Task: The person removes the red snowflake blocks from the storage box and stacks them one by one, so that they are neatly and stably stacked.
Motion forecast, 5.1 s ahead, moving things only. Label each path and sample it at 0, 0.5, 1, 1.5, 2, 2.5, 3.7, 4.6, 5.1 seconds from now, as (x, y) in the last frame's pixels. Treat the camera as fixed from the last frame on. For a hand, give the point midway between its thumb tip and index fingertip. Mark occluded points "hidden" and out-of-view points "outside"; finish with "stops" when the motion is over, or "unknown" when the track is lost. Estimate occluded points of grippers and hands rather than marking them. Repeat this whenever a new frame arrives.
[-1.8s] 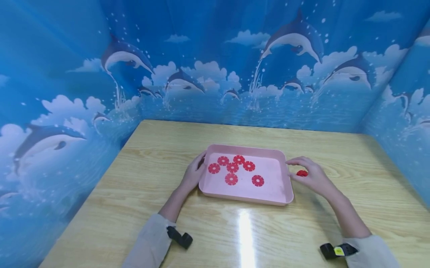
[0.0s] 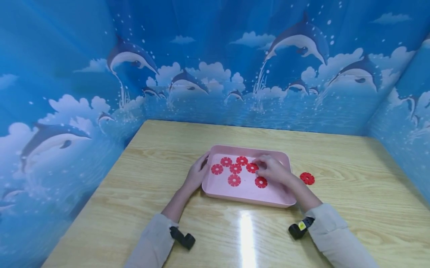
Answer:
red snowflake block: (253, 167) (253, 168) (261, 167) (276, 167) (294, 168) (306, 169) (309, 176) stops
right hand: (253, 168) (254, 167) (263, 167) (280, 168) (296, 170) (309, 170) (312, 176) stops

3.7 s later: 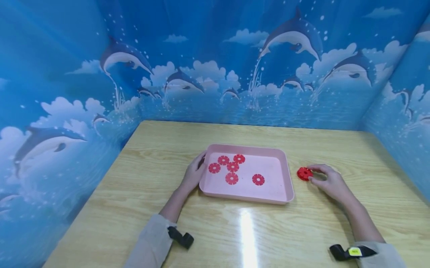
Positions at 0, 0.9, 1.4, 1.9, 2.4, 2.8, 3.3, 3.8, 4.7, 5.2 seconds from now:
right hand: (309, 172) (308, 174) (307, 173) (307, 174) (307, 174) (307, 174) (307, 170) (284, 162) (233, 174) (231, 179)

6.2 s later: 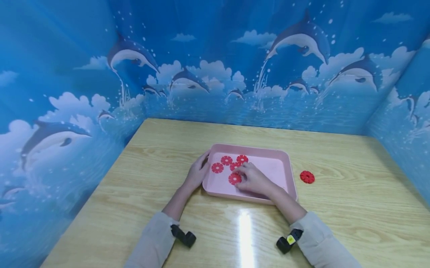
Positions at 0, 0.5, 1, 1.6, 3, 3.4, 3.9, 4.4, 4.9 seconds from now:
red snowflake block: (234, 179) (236, 180) (241, 173) (259, 170) (310, 168) (312, 170) (311, 174) stops
right hand: (234, 180) (235, 181) (241, 175) (259, 171) (309, 168) (313, 170) (312, 173) stops

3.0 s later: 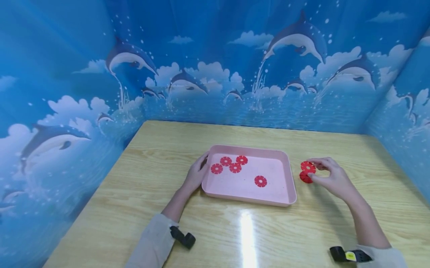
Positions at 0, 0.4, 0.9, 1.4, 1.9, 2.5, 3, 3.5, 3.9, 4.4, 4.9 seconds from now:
right hand: (308, 168) (312, 170) (312, 173) (310, 174) (309, 174) (309, 175) (309, 175) (309, 174) (309, 174) (302, 169) (269, 163)

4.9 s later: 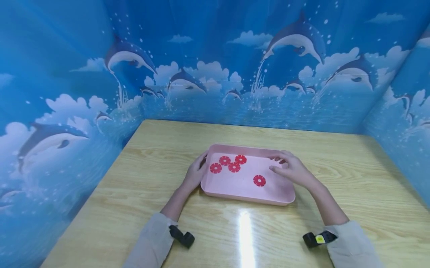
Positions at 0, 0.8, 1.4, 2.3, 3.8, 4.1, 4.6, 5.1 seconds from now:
red snowflake block: (234, 167) (234, 167) (234, 167) (235, 168) (271, 164) (280, 164) (296, 165) (307, 169)
right hand: (268, 163) (235, 165) (234, 168) (234, 169) (271, 165) (281, 165) (295, 166) (306, 169)

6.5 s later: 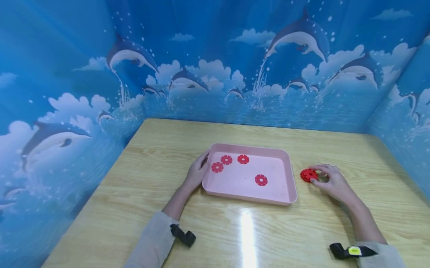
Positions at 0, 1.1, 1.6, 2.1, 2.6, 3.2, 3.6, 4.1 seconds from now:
right hand: (311, 174) (311, 175) (310, 175) (310, 174) (310, 175) (310, 173) (298, 166) (256, 159)

